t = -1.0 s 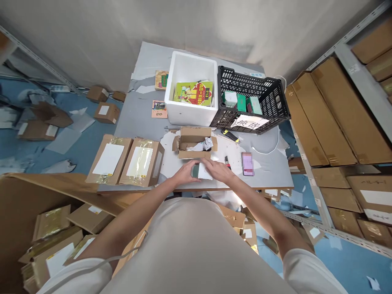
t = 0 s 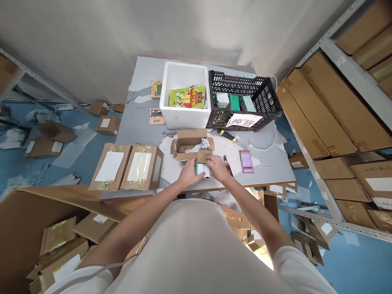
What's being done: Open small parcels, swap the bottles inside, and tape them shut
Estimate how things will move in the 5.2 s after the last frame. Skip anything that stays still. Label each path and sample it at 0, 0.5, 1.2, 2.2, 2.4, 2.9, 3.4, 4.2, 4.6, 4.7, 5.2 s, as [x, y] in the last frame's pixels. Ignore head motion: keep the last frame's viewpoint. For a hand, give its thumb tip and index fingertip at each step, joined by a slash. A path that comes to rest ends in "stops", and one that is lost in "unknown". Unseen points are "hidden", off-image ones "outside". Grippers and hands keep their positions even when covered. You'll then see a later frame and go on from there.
cream-white bottle: hidden [204, 169] hidden [207, 164] [218, 156] [207, 148] [208, 159] [204, 149] [203, 148] [203, 148] [207, 150]
left hand: [203, 173]/[197, 158] [197, 172]/[206, 162] [202, 177]/[204, 161] [205, 178]/[201, 162] [206, 183]/[199, 161] [215, 167]/[204, 150] [198, 166]/[205, 155] [196, 170]/[192, 157] [189, 168]/[194, 161] [189, 168]/[193, 159] [182, 160]/[198, 158]
right hand: [209, 166]/[203, 163] [214, 171]/[210, 174] [202, 172]/[202, 165] [210, 164]/[209, 146] [239, 148]/[234, 137] [222, 157]/[212, 157] [222, 128]/[215, 123] [220, 123]/[222, 122] [224, 126]/[224, 122] [221, 125]/[223, 121] [223, 146]/[219, 118]

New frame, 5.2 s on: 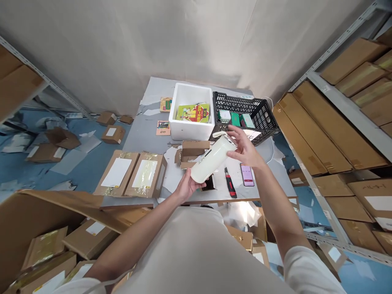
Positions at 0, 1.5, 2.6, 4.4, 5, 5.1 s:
green and white product box: [208, 184] [204, 182] [207, 182] [248, 147] [236, 119] [236, 119]
opened small cardboard box: [193, 154] [193, 154] [193, 154] [193, 154] [199, 150] [199, 149]
left hand: [189, 167]/[203, 167] [203, 191]/[202, 175] [205, 192]/[206, 184] [188, 171]/[186, 162] [184, 170]/[186, 160] [186, 170]/[182, 158]
right hand: [228, 154]/[225, 130] [211, 194]/[204, 180] [212, 174]/[213, 169] [266, 139]/[276, 131] [232, 123]/[238, 122] [232, 123]/[237, 123]

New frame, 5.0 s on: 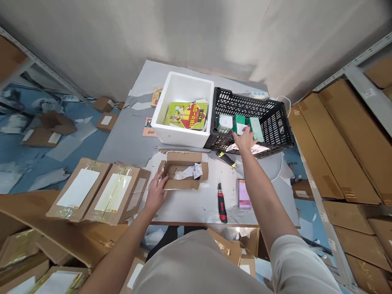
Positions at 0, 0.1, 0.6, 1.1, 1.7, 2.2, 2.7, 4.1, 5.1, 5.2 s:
opened small cardboard box: [184, 171] [184, 171] [183, 172] [184, 174] [185, 199] [187, 200] [186, 207] outside hidden hidden
crumpled white packing paper: [190, 172] [190, 172] [190, 172] [190, 172] [190, 172] [190, 172] [190, 172] [190, 172] [207, 190] [206, 191]
left hand: [166, 188]/[170, 176] [168, 189]/[164, 175] [169, 192]/[162, 183] [173, 189]/[168, 181] [168, 214]/[162, 194] [169, 219]/[164, 197] [175, 222]/[172, 196] [221, 242]/[219, 227] [197, 192]/[207, 186] [196, 193]/[206, 188]
right hand: [235, 133]/[243, 132] [234, 133]/[242, 133] [237, 165]/[241, 158] [197, 186]/[202, 176] [188, 227]/[203, 217] [193, 223]/[204, 214] [193, 225]/[202, 219] [236, 290]/[237, 276] [207, 201]/[211, 185] [207, 200]/[210, 186]

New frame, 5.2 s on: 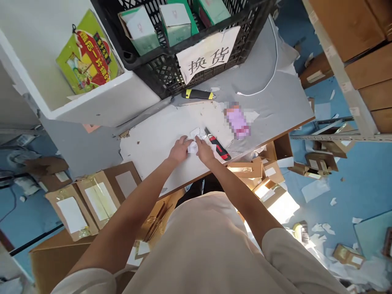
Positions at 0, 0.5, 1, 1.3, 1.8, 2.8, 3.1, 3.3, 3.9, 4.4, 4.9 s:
crumpled white packing paper: [193, 145] [195, 153] [276, 220] [278, 229] hidden hidden hidden hidden hidden hidden hidden
taped cardboard parcel with white labels: [109, 194] [109, 194] [109, 194] [109, 194] [109, 194] [170, 162] [172, 158] stops
left hand: [186, 152]/[193, 142] [198, 157]/[196, 150] [267, 221]/[269, 205] [259, 201]/[263, 186] [126, 219]/[130, 209] [150, 180]/[141, 169] [151, 175]/[142, 165] [163, 183]/[143, 170] [143, 177]/[151, 171] [149, 182]/[151, 172] [157, 186]/[158, 175]
right hand: [200, 152]/[196, 138] [202, 158]/[197, 150] [267, 223]/[272, 214] [270, 231]/[284, 226] [157, 168]/[152, 161] [193, 163]/[196, 156] [193, 161]/[197, 153] [197, 163]/[199, 149] [190, 155]/[191, 152] [199, 155]/[196, 149] [195, 167]/[193, 159]

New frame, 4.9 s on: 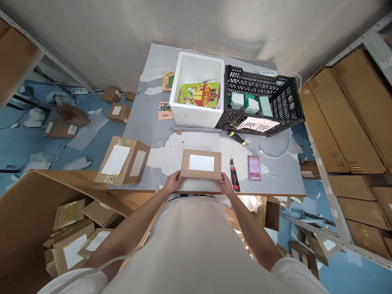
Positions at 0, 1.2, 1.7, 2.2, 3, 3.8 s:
left hand: [186, 177]/[185, 171] [185, 175]/[185, 166] [186, 161]/[185, 166] [182, 165]/[184, 167] [184, 163]/[183, 166] [189, 162]/[182, 153]
right hand: [216, 180]/[217, 174] [220, 177]/[220, 167] [221, 164]/[220, 169] [224, 170]/[220, 168] [221, 166]/[222, 171] [232, 182]/[237, 171]

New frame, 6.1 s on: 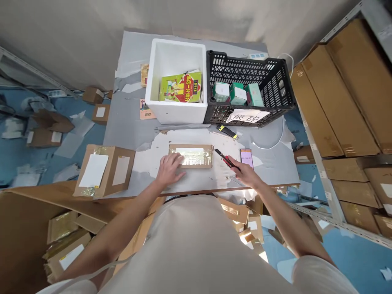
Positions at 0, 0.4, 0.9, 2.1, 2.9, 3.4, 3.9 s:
red and black utility knife: [227, 161] [223, 164] [224, 171] [207, 173] [202, 191] [216, 163] [219, 165]
left hand: [185, 172]/[184, 156] [188, 170]/[186, 144] [188, 169]/[185, 144] [186, 163]/[173, 148] [182, 143]/[184, 134] [173, 154]/[168, 151] [182, 169]/[178, 145]
right hand: [234, 168]/[228, 156] [224, 169]/[222, 157] [226, 173]/[220, 161] [208, 171]/[208, 168] [203, 185]/[202, 184] [214, 162]/[215, 160] [218, 167]/[220, 156]

